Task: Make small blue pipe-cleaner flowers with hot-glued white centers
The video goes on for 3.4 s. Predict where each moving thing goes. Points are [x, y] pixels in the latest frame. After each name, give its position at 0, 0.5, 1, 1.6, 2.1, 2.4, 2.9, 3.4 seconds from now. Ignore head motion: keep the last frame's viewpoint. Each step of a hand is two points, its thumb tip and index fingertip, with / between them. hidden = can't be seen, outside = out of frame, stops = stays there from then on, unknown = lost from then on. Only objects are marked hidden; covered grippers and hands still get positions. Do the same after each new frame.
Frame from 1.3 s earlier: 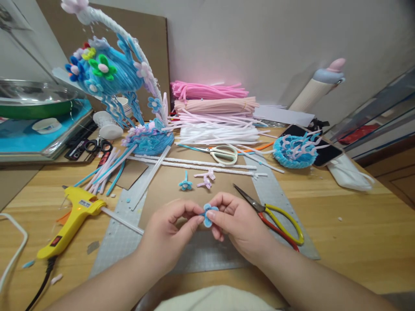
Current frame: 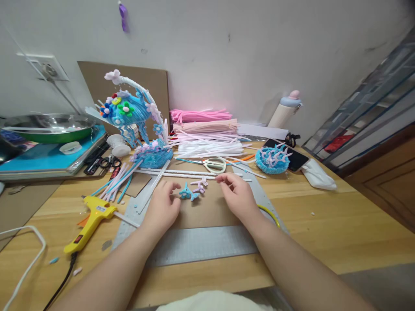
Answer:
small blue pipe-cleaner flower: [195, 196] [194, 188] [190, 187] stops
left hand: [176, 198]/[184, 190] [187, 201]/[197, 194] [177, 194]/[185, 193] [173, 195]/[182, 187] [171, 191]/[179, 192] [176, 197]/[187, 190] [183, 194]/[189, 186] [174, 188]/[177, 184]
right hand: [222, 183]/[213, 181] [215, 199]/[198, 187] [217, 191]/[208, 185] [219, 191]/[208, 187] [199, 215]/[201, 219] [198, 222]/[198, 224] [198, 228]/[196, 228] [198, 234]/[194, 229]

